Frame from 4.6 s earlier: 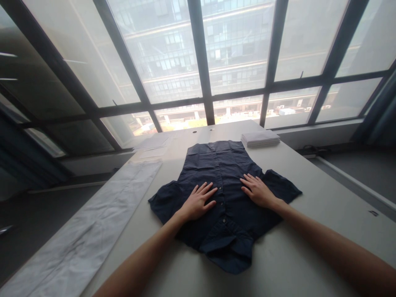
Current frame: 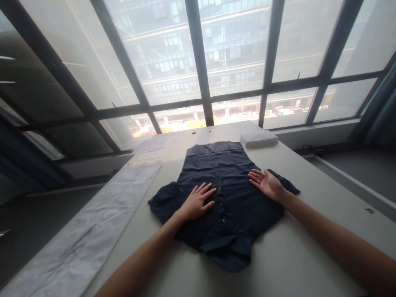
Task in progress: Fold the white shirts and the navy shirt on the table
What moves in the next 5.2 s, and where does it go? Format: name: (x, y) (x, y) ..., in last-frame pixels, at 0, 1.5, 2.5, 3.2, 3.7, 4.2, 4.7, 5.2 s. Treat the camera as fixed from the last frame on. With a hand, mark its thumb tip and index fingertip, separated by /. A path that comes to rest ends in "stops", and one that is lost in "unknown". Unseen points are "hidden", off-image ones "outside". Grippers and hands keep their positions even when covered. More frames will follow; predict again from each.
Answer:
right hand: (263, 169)/(252, 170) (262, 170)/(253, 169) (259, 171)/(252, 169) (258, 172)/(251, 170) (253, 173)/(250, 170) (253, 175)/(246, 175) (264, 171)/(259, 168) (264, 171)/(259, 168)

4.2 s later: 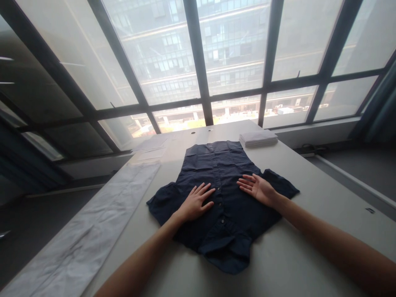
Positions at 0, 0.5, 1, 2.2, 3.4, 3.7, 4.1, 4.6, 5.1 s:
right hand: (252, 175)/(245, 175) (263, 171)/(259, 168) (263, 171)/(258, 168) (260, 171)/(256, 168) (240, 186)/(232, 188) (262, 172)/(254, 169) (247, 180)/(235, 184) (259, 171)/(254, 169) (242, 195)/(236, 183)

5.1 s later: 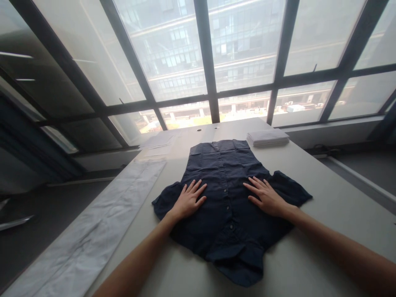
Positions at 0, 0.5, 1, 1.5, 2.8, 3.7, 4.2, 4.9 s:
navy button-up shirt: (226, 196) (228, 204) (227, 200) (227, 202) (228, 203) (227, 200) stops
left hand: (205, 198)/(207, 185) (217, 188)/(219, 177) (220, 187)/(221, 175) (220, 188)/(221, 176) (216, 177)/(219, 172) (207, 156)/(209, 153) stops
right hand: (249, 197)/(243, 185) (227, 183)/(218, 187) (265, 150)/(260, 148) (244, 163)/(235, 163) (234, 160)/(222, 166) (232, 160)/(222, 167) (262, 152)/(254, 148) (243, 146)/(238, 144)

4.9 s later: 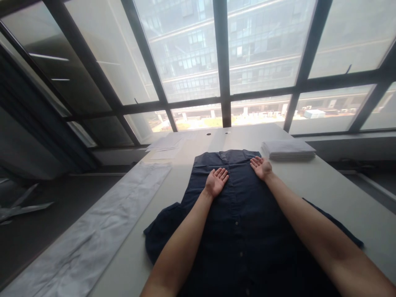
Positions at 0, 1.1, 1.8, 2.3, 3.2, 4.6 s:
navy button-up shirt: (236, 219) (234, 214) (233, 210) (233, 207) (234, 209) (235, 209)
left hand: (215, 170)/(220, 166) (184, 163)/(185, 159) (205, 151)/(207, 150) (210, 148)/(210, 145) (214, 158)/(214, 156) (214, 158)/(214, 156)
right hand: (258, 158)/(252, 155) (236, 160)/(227, 162) (235, 161)/(227, 162) (235, 160)/(227, 161) (244, 154)/(235, 157) (257, 142)/(252, 140)

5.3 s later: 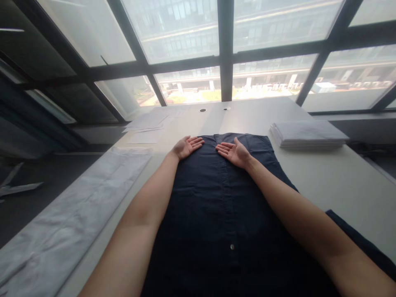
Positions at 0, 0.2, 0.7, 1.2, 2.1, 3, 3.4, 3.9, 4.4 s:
navy button-up shirt: (230, 219) (230, 217) (231, 216) (236, 258) stops
left hand: (191, 136)/(196, 134) (190, 132)/(191, 129) (200, 126)/(202, 122) (189, 217)/(192, 194) unknown
right hand: (235, 137)/(222, 140) (236, 137)/(222, 141) (235, 137)/(221, 140) (239, 157)/(234, 159) (282, 265)/(277, 228) (276, 216)/(270, 197) (274, 216)/(270, 196) (274, 217)/(270, 197) (333, 189)/(328, 175)

